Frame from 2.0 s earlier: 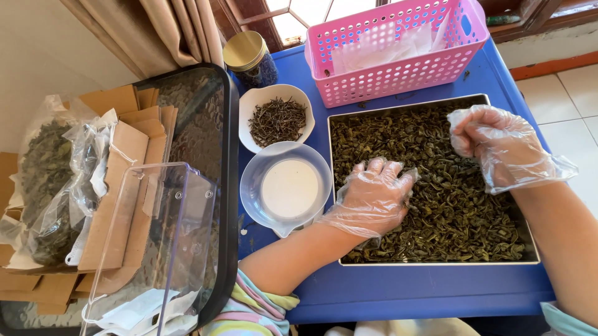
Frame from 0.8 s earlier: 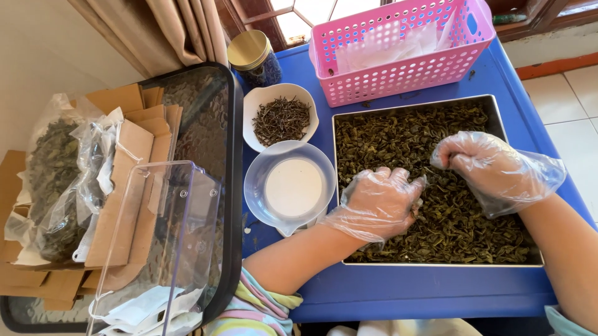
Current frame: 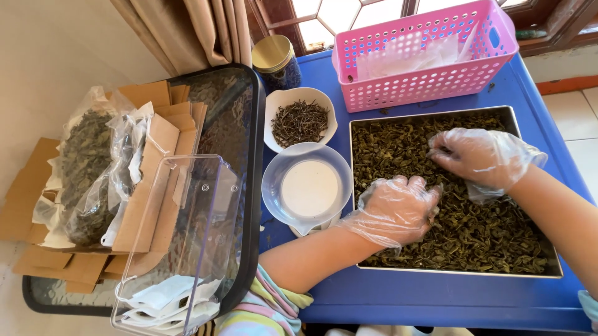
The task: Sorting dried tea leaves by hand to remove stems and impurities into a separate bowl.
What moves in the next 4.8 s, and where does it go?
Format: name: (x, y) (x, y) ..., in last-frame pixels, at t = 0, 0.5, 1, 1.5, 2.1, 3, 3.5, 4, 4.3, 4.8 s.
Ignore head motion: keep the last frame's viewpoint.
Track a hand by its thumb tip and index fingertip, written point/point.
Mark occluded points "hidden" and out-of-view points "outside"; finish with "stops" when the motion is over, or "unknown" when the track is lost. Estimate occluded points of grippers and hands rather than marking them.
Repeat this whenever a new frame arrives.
dried tea sprig with stem: hidden (430, 143) (442, 174) (445, 184) (437, 184) hidden hidden hidden hidden hidden
left hand: (427, 221)/(434, 189) (428, 220)/(437, 187) (422, 187)/(430, 161) (423, 195)/(437, 185) (434, 192)/(439, 170) (432, 200)/(428, 195) (417, 192)/(419, 181) (421, 183)/(433, 158) (439, 205)/(424, 171) (425, 204)/(425, 163)
right hand: (435, 156)/(435, 154) (446, 152)/(442, 150) (454, 180)/(451, 181) (457, 196)/(451, 195) (445, 188)/(454, 203) (283, 90)/(289, 102) (407, 184)/(372, 160) (476, 225)/(422, 168) (471, 152)/(463, 137) (448, 218)/(431, 167)

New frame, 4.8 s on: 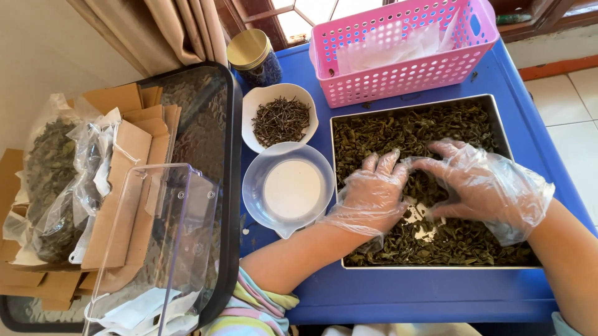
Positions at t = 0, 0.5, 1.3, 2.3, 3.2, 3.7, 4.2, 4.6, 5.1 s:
handful of dried tea leaves: (432, 183) (460, 138) hidden hidden hidden hidden hidden hidden hidden
left hand: (409, 202)/(407, 161) (381, 185)/(404, 156) (411, 189)/(412, 164) (412, 201)/(408, 172) stops
right hand: (432, 215)/(415, 164) (444, 154)/(439, 130) (475, 125)/(471, 103) (447, 151)/(435, 136) (451, 138)/(450, 140) (447, 147)/(445, 148) (433, 167)/(425, 154) (440, 159)/(431, 147) (450, 153)/(444, 143)

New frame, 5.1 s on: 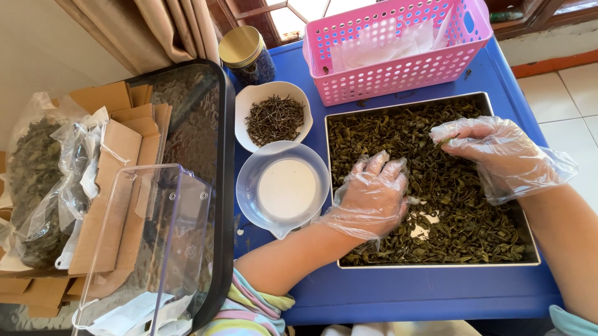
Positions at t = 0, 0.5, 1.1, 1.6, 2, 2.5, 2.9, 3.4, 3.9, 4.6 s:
dried tea leaf with stem: (441, 143) (439, 147) (425, 168) (425, 160) (429, 157) (433, 153) hidden hidden hidden hidden
left hand: (408, 202)/(404, 171) (412, 198)/(412, 167) (417, 202)/(436, 176) (415, 199)/(428, 177) (417, 214)/(454, 185) (421, 199)/(422, 181) (413, 195)/(404, 190) (407, 204)/(410, 187) (406, 204)/(408, 187) (414, 191)/(404, 181)
right hand: (445, 150)/(439, 140) (440, 153)/(444, 153) (432, 171)/(432, 173) (441, 163)/(436, 158) (442, 173)/(433, 170) (445, 153)/(441, 146) (461, 144)/(449, 140) (447, 160)/(442, 162) (438, 183)/(426, 169) (433, 169)/(425, 171)

